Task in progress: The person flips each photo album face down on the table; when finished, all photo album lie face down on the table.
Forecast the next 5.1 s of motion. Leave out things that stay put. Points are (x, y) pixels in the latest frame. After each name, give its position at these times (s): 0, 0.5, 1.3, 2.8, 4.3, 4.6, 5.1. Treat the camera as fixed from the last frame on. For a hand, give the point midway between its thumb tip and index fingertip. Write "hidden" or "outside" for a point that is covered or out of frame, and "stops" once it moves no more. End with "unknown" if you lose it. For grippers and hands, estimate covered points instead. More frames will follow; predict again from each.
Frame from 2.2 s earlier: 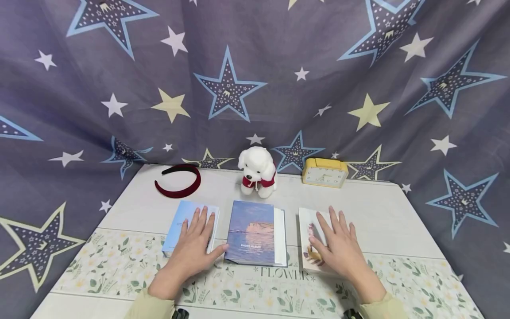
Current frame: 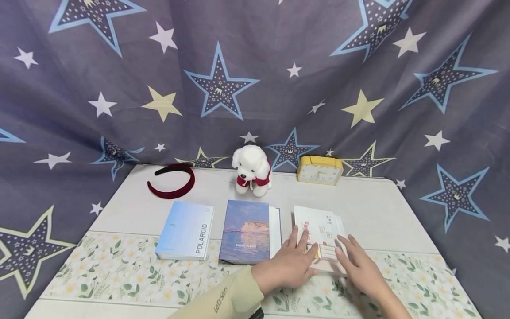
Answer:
left hand: (312, 256) (308, 255) (306, 256) (307, 253) (313, 232) (309, 228) (299, 227)
right hand: (331, 240) (343, 234) (348, 241) (351, 232) (315, 230) (318, 233) (318, 238)

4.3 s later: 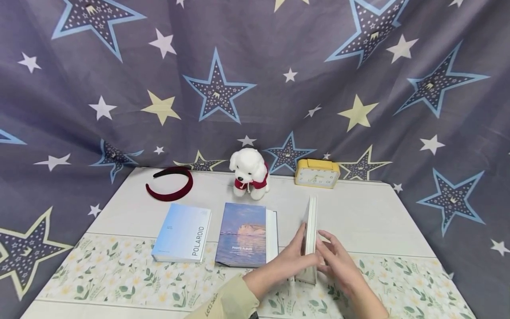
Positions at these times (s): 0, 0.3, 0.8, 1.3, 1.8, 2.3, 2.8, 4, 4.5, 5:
left hand: (308, 234) (304, 230) (295, 229) (291, 227) (293, 237) (297, 243) (298, 246) (298, 252) (293, 255) (280, 247)
right hand: (311, 232) (314, 235) (314, 240) (322, 236) (326, 236) (329, 239) (331, 240) (323, 240) (302, 239) (289, 239)

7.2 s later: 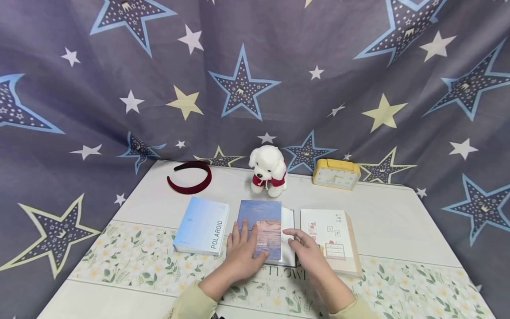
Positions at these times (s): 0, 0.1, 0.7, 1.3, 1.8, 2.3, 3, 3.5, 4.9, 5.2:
dark blue seascape photo album: (263, 231) (263, 231) (263, 230) (263, 229) (265, 228) (267, 226) (265, 221) (264, 221) stops
left hand: (257, 236) (257, 236) (256, 236) (254, 235) (261, 231) (270, 229) (270, 225) (263, 222) (239, 217) (235, 217)
right hand: (281, 234) (283, 234) (286, 232) (291, 229) (294, 225) (286, 225) (273, 231) (268, 228) (272, 234) (273, 234)

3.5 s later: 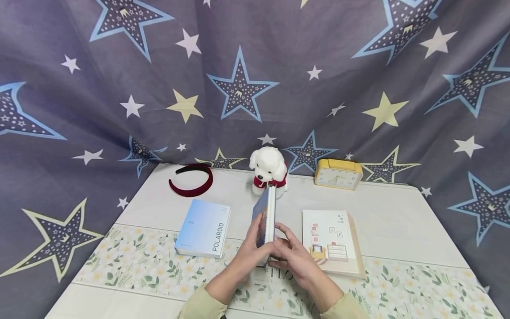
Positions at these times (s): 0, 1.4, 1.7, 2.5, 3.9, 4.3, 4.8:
left hand: (264, 224) (239, 219) (236, 219) (240, 226) (241, 232) (242, 233) (235, 230)
right hand: (269, 229) (273, 236) (274, 236) (276, 236) (276, 237) (266, 236) (255, 240)

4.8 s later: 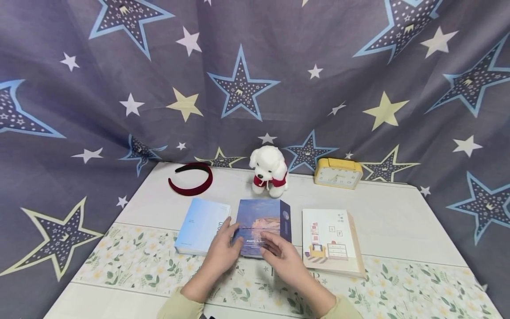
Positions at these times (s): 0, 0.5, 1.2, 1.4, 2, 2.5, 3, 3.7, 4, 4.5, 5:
left hand: (236, 229) (200, 218) (187, 221) stops
right hand: (255, 239) (247, 241) (229, 241) (225, 242) (215, 241) (214, 240) (216, 240) (219, 236) (218, 237) (213, 239) (217, 235)

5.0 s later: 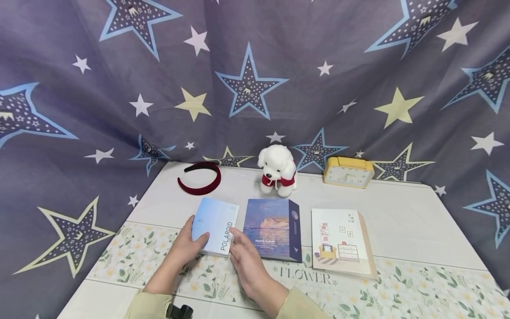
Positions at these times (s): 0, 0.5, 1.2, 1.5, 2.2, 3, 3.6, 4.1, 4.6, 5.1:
light blue Polaroid photo album: (215, 226) (213, 226) (212, 225) (213, 224) (216, 220) (211, 223) (206, 222) stops
left hand: (195, 223) (193, 223) (195, 222) (198, 222) (211, 223) (201, 216) (184, 214) (179, 217) (183, 224) (186, 227)
right hand: (226, 235) (227, 233) (230, 232) (230, 230) (224, 226) (215, 235) (218, 235) stops

